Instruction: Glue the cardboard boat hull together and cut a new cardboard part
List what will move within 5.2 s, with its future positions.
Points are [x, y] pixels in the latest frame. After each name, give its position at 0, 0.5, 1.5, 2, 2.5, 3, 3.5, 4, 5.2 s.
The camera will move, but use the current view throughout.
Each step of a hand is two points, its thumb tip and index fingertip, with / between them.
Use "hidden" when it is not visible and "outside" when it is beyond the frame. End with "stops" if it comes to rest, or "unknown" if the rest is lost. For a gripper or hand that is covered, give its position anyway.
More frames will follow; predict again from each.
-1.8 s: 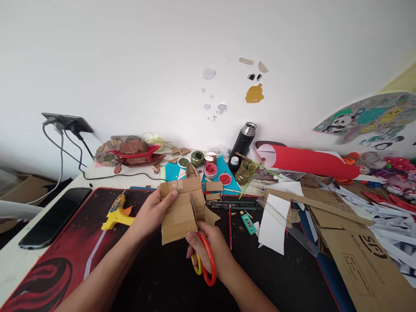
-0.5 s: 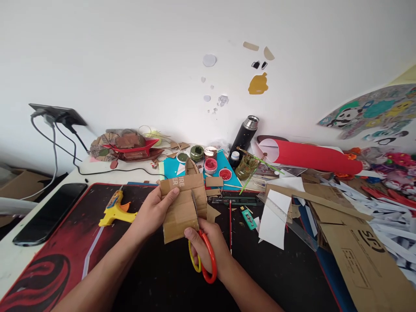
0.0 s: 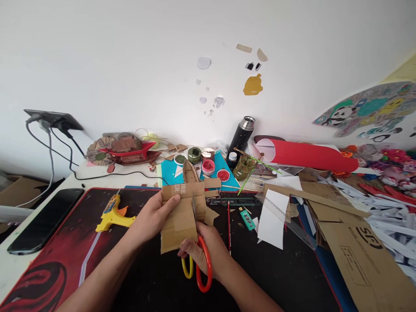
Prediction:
scissors with red and yellow handles: [198, 242] [199, 239] [196, 237] [203, 231] [204, 225] [218, 218] [230, 210] [216, 218] [192, 238]
brown cardboard piece with white print: [182, 214] [183, 215] [179, 214] [150, 200] [160, 253] [181, 221] [202, 194] [190, 191] [162, 170]
left hand: [183, 193]/[182, 197] [185, 194]/[185, 195] [182, 192]/[181, 195] [149, 180]/[150, 180] [179, 229]/[181, 230] [175, 195]/[179, 198] [194, 217]/[194, 227] [184, 195]/[182, 206] [147, 176]/[156, 175]
right hand: [178, 244]/[179, 237] [184, 228]/[187, 242] [183, 229]/[182, 240] [192, 225]/[190, 232] [192, 223]/[191, 229] [206, 209]/[205, 215] [223, 201]/[217, 204] [205, 210]/[201, 218] [183, 242]/[174, 233]

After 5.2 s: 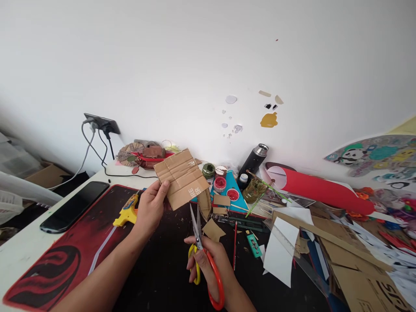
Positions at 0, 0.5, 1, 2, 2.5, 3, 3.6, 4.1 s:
brown cardboard piece with white print: [182, 179] [181, 179] [192, 189] [194, 191] stops
left hand: [171, 181]/[175, 181] [168, 182]/[172, 188] [181, 189]/[184, 194] [182, 191]/[184, 198] [183, 191]/[180, 202] [183, 191]/[181, 203] [185, 191]/[181, 202] [184, 191]/[178, 205]

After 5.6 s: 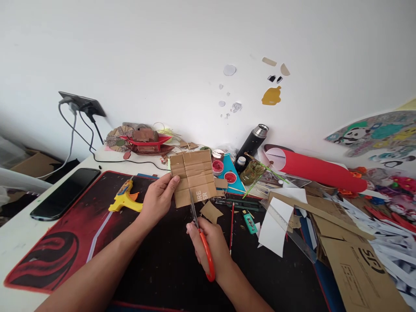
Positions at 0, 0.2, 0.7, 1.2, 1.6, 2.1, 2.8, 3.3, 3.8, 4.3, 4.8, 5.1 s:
left hand: [179, 177]/[179, 187] [179, 177]/[180, 187] [180, 177]/[180, 187] [180, 178]/[176, 189] [178, 179]/[173, 192] [184, 177]/[177, 191] [186, 180]/[179, 195] stops
right hand: [187, 223]/[190, 238] [189, 222]/[191, 237] [186, 223]/[188, 235] [184, 229]/[184, 226] [185, 228]/[183, 226] [184, 234]/[182, 226] [187, 225]/[187, 236] [187, 223]/[187, 239] [184, 226]/[185, 237] [184, 228]/[184, 231] [188, 220]/[189, 234] [188, 220]/[189, 236]

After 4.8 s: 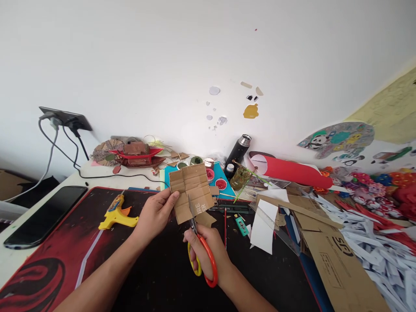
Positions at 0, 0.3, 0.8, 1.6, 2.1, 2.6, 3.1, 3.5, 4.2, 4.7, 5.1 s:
scissors with red and yellow handles: [197, 236] [197, 235] [197, 236] [200, 236] [200, 236] [198, 238] [193, 244] [203, 244] [199, 282] stops
brown cardboard piece with white print: [191, 192] [191, 192] [191, 192] [195, 196] [194, 196] [194, 197] [194, 200] [187, 205] [187, 205] [189, 219] [182, 220]
narrow brown cardboard strip: hidden hidden hidden hidden hidden hidden [177, 204] [150, 209] [233, 222] [248, 250] [248, 250]
left hand: [180, 193]/[175, 205] [180, 192]/[175, 205] [181, 192]/[176, 204] [184, 197]/[178, 210] [184, 197]/[182, 204] [187, 196]/[183, 203] [183, 199]/[181, 202] [158, 202]/[157, 203] [236, 208]/[232, 211] [185, 203]/[199, 204] [177, 202]/[181, 207]
right hand: [185, 228]/[185, 242] [184, 228]/[186, 244] [183, 228]/[186, 246] [186, 230]/[186, 239] [186, 228]/[187, 242] [182, 229]/[186, 244] [178, 236]/[182, 251] [193, 240]/[190, 255] [190, 285]/[186, 296] [188, 283]/[185, 296] [189, 282]/[185, 292]

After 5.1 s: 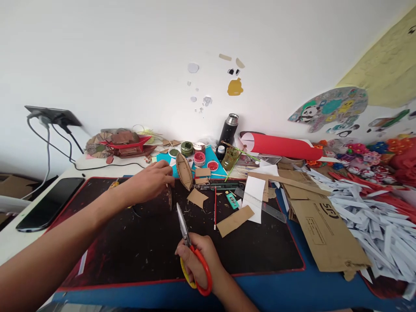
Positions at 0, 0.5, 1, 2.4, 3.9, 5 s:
scissors with red and yellow handles: [189, 244] [196, 222] [192, 193] [194, 195] stops
brown cardboard piece with white print: [170, 197] [165, 170] [165, 178] [178, 190] [179, 192] [179, 193]
left hand: [167, 183]/[171, 187] [167, 164]/[167, 164] [166, 171]/[164, 166] [179, 182]/[177, 174] [181, 184]/[179, 176] [181, 185]/[179, 178]
right hand: [177, 245]/[178, 255] [195, 217]/[181, 226] [187, 189]/[180, 194] [188, 189]/[183, 204] [190, 190]/[186, 209] [190, 191]/[185, 211]

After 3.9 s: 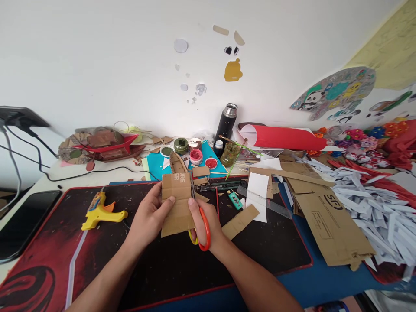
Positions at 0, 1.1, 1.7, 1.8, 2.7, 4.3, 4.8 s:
right hand: [190, 197]/[187, 218] [190, 198]/[186, 219] [190, 198]/[184, 217] [190, 198]/[186, 218] [191, 203]/[182, 212] [187, 203]/[181, 215] [184, 207]/[181, 216]

